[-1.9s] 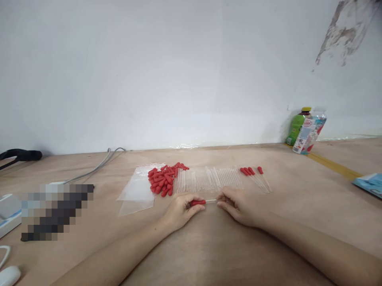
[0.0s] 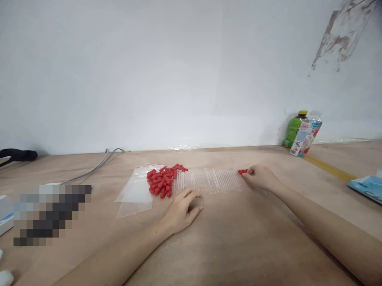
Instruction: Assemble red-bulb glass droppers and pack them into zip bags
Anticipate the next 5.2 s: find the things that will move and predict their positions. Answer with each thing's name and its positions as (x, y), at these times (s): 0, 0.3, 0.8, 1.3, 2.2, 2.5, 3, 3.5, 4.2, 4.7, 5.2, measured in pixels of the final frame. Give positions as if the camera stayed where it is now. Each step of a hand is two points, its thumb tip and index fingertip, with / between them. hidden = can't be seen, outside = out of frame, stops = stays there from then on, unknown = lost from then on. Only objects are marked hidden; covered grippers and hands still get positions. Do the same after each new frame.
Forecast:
red rubber bulb: (183, 169) (183, 169) (185, 169) (187, 162) (199, 202) (199, 206) (200, 207) (226, 167) (248, 167) stops
clear glass dropper tube: hidden hidden (235, 175) (215, 187) (211, 203) (211, 204) (209, 207) (237, 174) hidden hidden hidden
clear glass dropper tube: hidden hidden hidden hidden hidden hidden hidden hidden hidden (236, 181) (219, 191)
left hand: (200, 207)/(204, 198) (198, 200)/(200, 196) (188, 165)/(188, 165) (189, 164)/(190, 164) (201, 203)/(203, 206) (203, 207)/(204, 208) (204, 209)/(205, 211) (202, 211)/(204, 197) (203, 209)/(205, 204) (194, 189)/(195, 187) (184, 163)/(183, 161)
right hand: (245, 173)/(249, 179) (237, 175)/(240, 175) (233, 171)/(236, 176) (225, 190)/(221, 192) (219, 203)/(216, 208) (219, 204)/(216, 208) (215, 206)/(218, 215) (240, 176)/(241, 181) (240, 174)/(247, 183) (237, 175)/(240, 179) (228, 195)/(221, 190)

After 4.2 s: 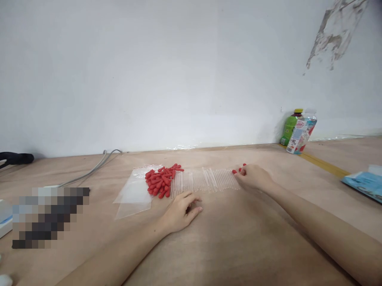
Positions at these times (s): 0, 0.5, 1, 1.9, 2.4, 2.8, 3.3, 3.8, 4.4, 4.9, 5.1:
red rubber bulb: hidden hidden (180, 167) (196, 200) (196, 204) (198, 207) (197, 208) (225, 169) (251, 168) stops
clear glass dropper tube: hidden (233, 179) (217, 190) (209, 201) (208, 204) (209, 207) (206, 207) (236, 177) (260, 178) hidden hidden
left hand: (201, 208)/(203, 203) (192, 188)/(193, 186) (182, 163)/(181, 161) (199, 201)/(202, 202) (199, 206)/(203, 208) (203, 210)/(205, 210) (201, 210)/(206, 208) (196, 207)/(199, 200) (196, 207)/(200, 205) (196, 208)/(199, 206) (194, 201)/(195, 199)
right hand: (237, 173)/(244, 181) (234, 174)/(237, 177) (226, 194)/(219, 189) (217, 204)/(210, 203) (215, 207)/(212, 209) (215, 206)/(211, 209) (209, 205)/(212, 214) (235, 177)/(235, 182) (248, 171)/(254, 177) unknown

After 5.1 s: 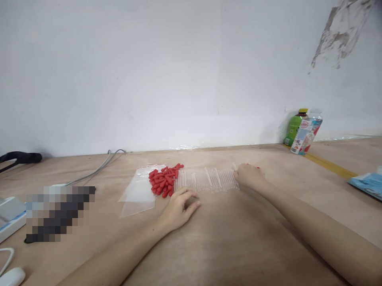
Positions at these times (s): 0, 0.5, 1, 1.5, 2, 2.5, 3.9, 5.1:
red rubber bulb: hidden (182, 166) (190, 162) (198, 198) (200, 200) (201, 207) (253, 169) hidden
clear glass dropper tube: (235, 169) (213, 196) (215, 200) (212, 199) (211, 200) (211, 206) (261, 177) hidden
left hand: (197, 201)/(199, 199) (184, 162)/(184, 160) (191, 165)/(191, 162) (202, 203)/(197, 201) (205, 204)/(204, 199) (207, 210)/(209, 211) (202, 207)/(204, 205) (182, 168)/(178, 168)
right hand: (239, 175)/(240, 177) (225, 204)/(213, 197) (224, 203)/(220, 204) (221, 203)/(218, 204) (220, 206)/(219, 208) (220, 205)/(216, 208) (250, 170)/(258, 180) (235, 174)/(238, 179)

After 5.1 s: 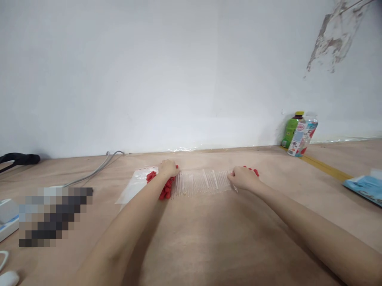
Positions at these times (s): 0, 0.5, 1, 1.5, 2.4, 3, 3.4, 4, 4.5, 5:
red rubber bulb: (174, 170) (187, 176) (195, 203) (196, 201) (198, 209) (198, 207) (229, 168) (236, 171) hidden hidden
clear glass dropper tube: (231, 180) (211, 194) (210, 202) (207, 203) (208, 208) (206, 207) (239, 176) hidden hidden hidden
clear glass dropper tube: hidden hidden hidden hidden hidden hidden hidden hidden (222, 172) (206, 197)
left hand: (180, 170)/(176, 170) (189, 178)/(188, 170) (199, 205)/(195, 203) (200, 204)/(200, 206) (202, 211)/(202, 214) (201, 209)/(204, 209) (197, 209)/(200, 200) (197, 209)/(200, 205) (178, 168)/(177, 167) (179, 159)/(178, 157)
right hand: (232, 176)/(235, 181) (218, 200)/(214, 199) (217, 207)/(212, 205) (215, 210)/(210, 209) (215, 207)/(215, 213) (209, 206)/(211, 215) (236, 175)/(241, 184) (234, 175)/(239, 181) (229, 179)/(231, 181) (218, 202)/(209, 198)

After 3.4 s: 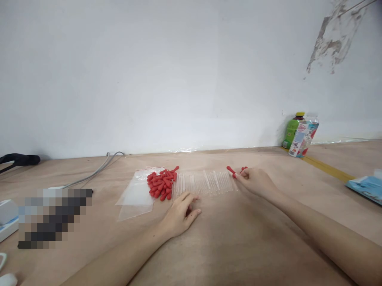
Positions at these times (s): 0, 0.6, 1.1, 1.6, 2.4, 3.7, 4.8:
red rubber bulb: (230, 169) (237, 172) hidden hidden hidden hidden hidden
red rubber bulb: (176, 168) (176, 168) (177, 168) (177, 167) (194, 202) (198, 210) (247, 172)
clear glass dropper tube: hidden hidden (223, 173) (207, 198) (209, 199) (208, 210) (255, 181)
left hand: (198, 210)/(201, 201) (199, 210)/(201, 206) (179, 169)/(178, 168) (180, 160)/(178, 158) (198, 202)/(196, 199) (203, 213)/(203, 213) (197, 210)/(199, 211)
right hand: (237, 176)/(242, 185) (235, 176)/(240, 182) (230, 180)/(232, 182) (220, 204)/(210, 199) (222, 205)/(213, 202) (215, 209)/(215, 216) (245, 176)/(252, 183)

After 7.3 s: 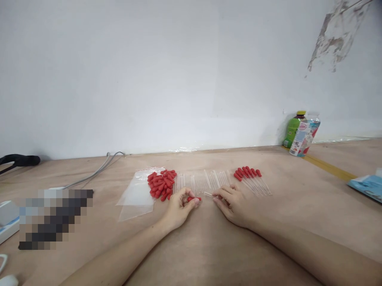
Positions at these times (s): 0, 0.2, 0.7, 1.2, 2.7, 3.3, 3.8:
red rubber bulb: (195, 199) (196, 197) (197, 200) (200, 207) (248, 169) hidden hidden
clear glass dropper tube: (210, 195) (208, 198) (208, 202) (210, 206) (256, 178) hidden hidden
left hand: (199, 199)/(195, 200) (198, 197)/(195, 197) (201, 204)/(201, 203) (204, 208)/(205, 211) (201, 209)/(204, 204) (201, 209)/(203, 208) (201, 210)/(203, 208)
right hand: (217, 199)/(213, 198) (216, 202)/(213, 202) (215, 207)/(212, 207) (217, 205)/(214, 209) (248, 175)/(254, 182) (241, 178)/(244, 183) (232, 177)/(233, 179)

